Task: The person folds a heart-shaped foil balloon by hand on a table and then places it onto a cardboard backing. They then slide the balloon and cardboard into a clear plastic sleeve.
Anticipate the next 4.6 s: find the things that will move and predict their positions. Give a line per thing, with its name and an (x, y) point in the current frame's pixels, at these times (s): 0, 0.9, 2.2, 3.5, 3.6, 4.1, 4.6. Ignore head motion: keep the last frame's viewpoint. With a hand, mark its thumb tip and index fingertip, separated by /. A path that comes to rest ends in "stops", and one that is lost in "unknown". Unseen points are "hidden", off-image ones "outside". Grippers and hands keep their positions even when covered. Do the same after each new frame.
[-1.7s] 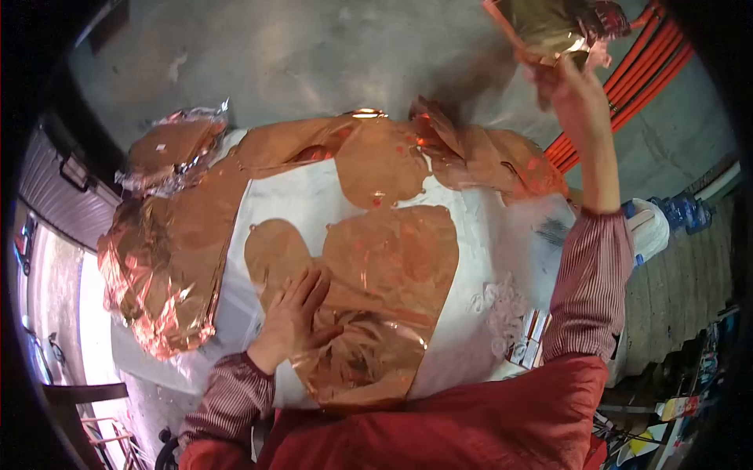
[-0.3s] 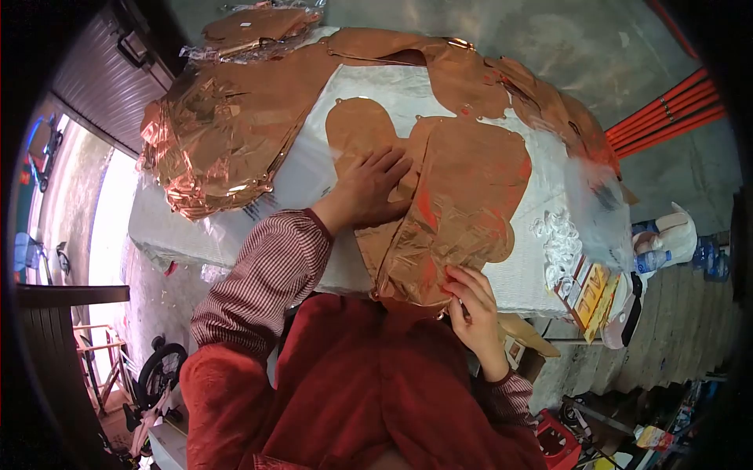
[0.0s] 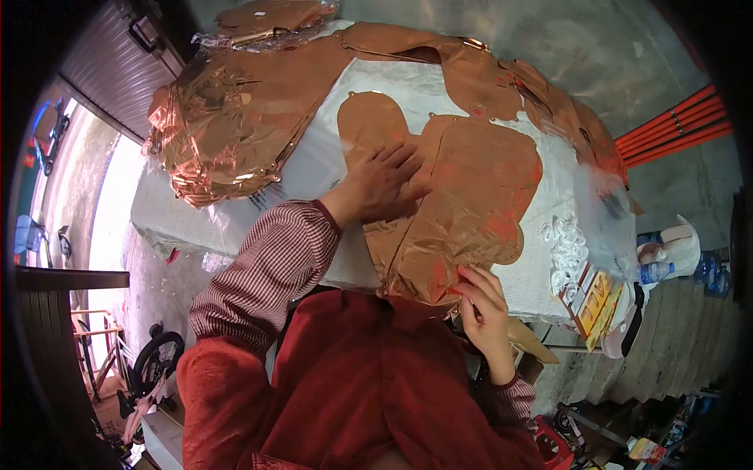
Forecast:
right hand: (464, 297)/(458, 287) (518, 249)/(527, 234) (485, 201)/(496, 178) unknown

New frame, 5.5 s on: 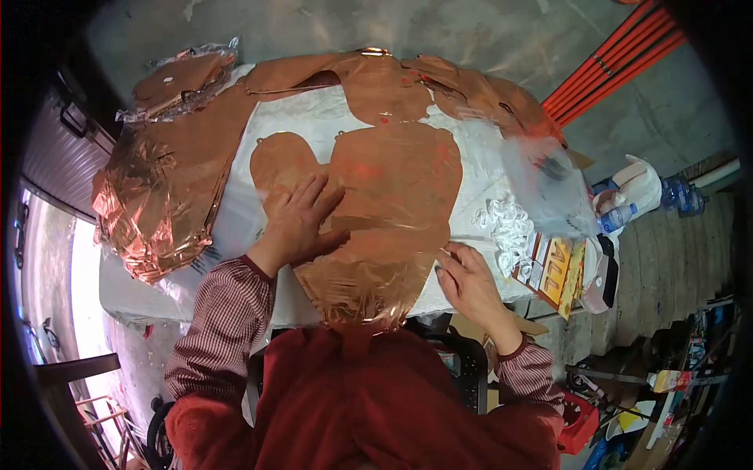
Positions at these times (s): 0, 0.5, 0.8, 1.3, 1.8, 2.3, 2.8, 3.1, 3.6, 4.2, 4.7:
right hand: (442, 273)/(439, 256) (435, 217)/(437, 192) (427, 185)/(434, 165) (419, 153)/(420, 128) (433, 167)/(420, 181) (418, 205)/(424, 183) (418, 200)/(437, 188) (419, 228)/(443, 181) (400, 231)/(401, 195) (390, 262)/(406, 221) (416, 282)/(423, 245)

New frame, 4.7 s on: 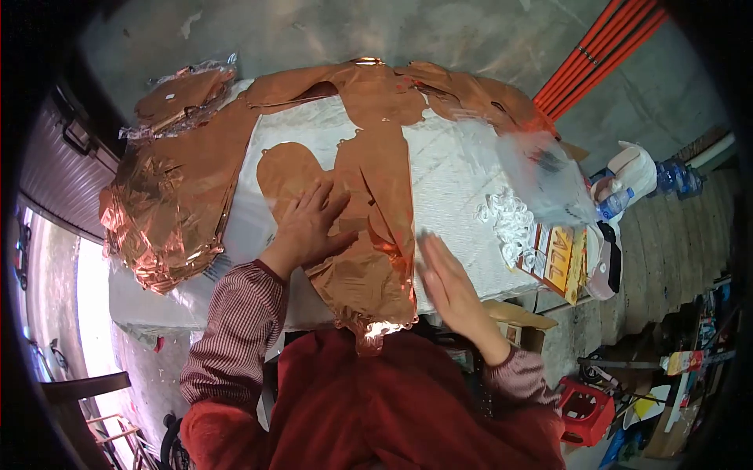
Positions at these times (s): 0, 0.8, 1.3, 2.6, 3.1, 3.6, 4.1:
left hand: (349, 236)/(344, 194) (352, 236)/(345, 194) (343, 225)/(349, 186) (417, 298)/(414, 252) (418, 301)/(414, 252) (418, 303)/(413, 254) (420, 304)/(413, 259)
right hand: (424, 275)/(429, 240) (380, 194)/(400, 162) (379, 195)/(400, 162) (381, 194)/(399, 162) (383, 197)/(391, 165) (388, 132)/(388, 121) (387, 205)/(396, 168)

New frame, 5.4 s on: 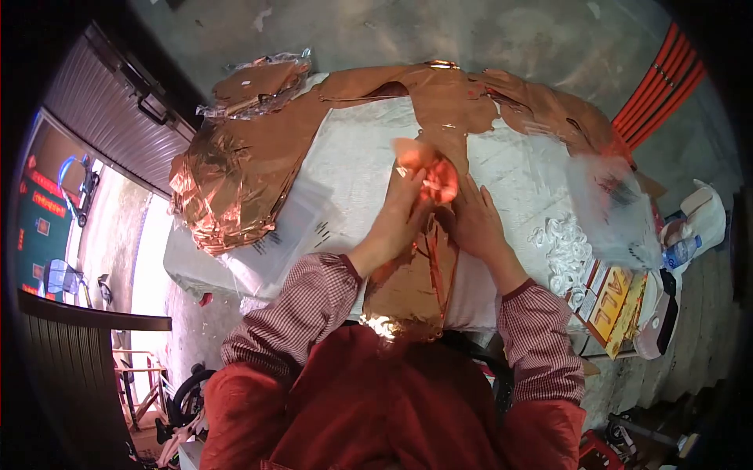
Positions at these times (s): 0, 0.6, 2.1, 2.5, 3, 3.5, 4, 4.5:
left hand: (427, 205)/(421, 170) (401, 204)/(400, 179) (423, 221)/(426, 182) unknown
right hand: (441, 212)/(455, 177) (449, 212)/(454, 179) (452, 204)/(457, 178) (466, 158)/(460, 141) (419, 161)/(417, 137) (416, 161)/(419, 136) stops

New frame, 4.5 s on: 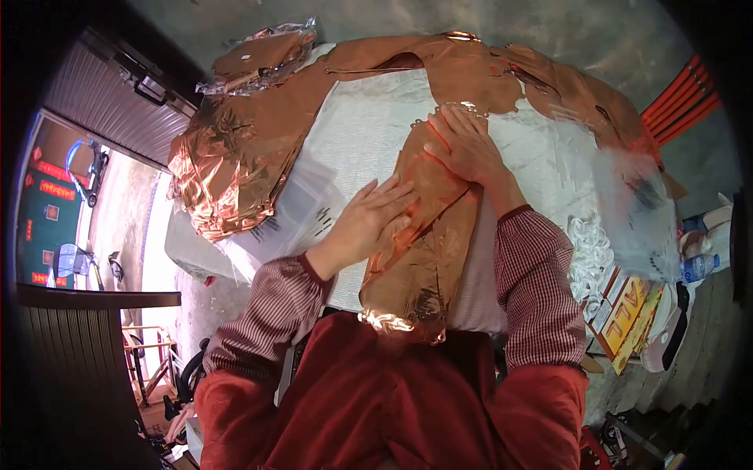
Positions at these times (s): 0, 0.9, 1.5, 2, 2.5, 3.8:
left hand: (407, 228)/(412, 194) (403, 214)/(408, 174) (405, 218)/(407, 176) (397, 259)/(400, 211) (392, 243)/(396, 210) (400, 218)/(399, 184)
right hand: (427, 145)/(434, 114) (427, 145)/(434, 113) (418, 157)/(415, 126) unknown

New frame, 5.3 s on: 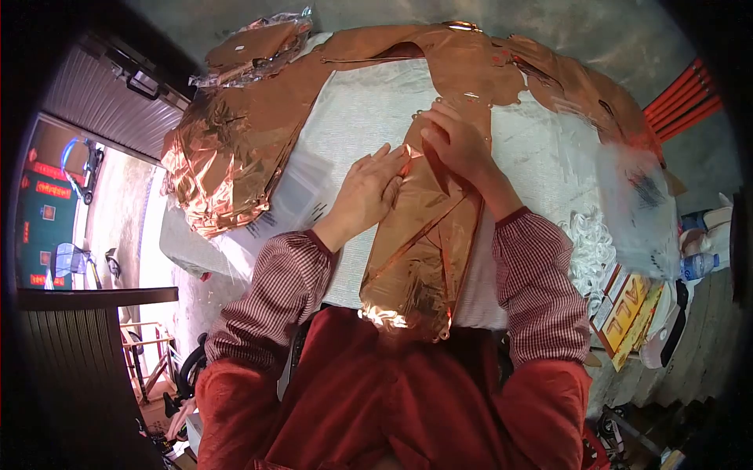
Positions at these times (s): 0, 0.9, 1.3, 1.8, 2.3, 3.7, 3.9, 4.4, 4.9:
left hand: (397, 180)/(406, 155) (399, 173)/(397, 144) (400, 175)/(397, 141) (405, 181)/(407, 153) (407, 184)/(407, 160) (412, 181)/(414, 160) (410, 184)/(415, 155) (424, 208)/(428, 188) (436, 220)/(441, 180)
right hand: (428, 127)/(427, 113) (414, 143)/(418, 142) (420, 129)/(419, 119) (413, 132)/(415, 106) (403, 140)/(415, 101) (407, 139)/(424, 100) (412, 129)/(425, 94) (486, 236)/(484, 202) (467, 251)/(475, 209)

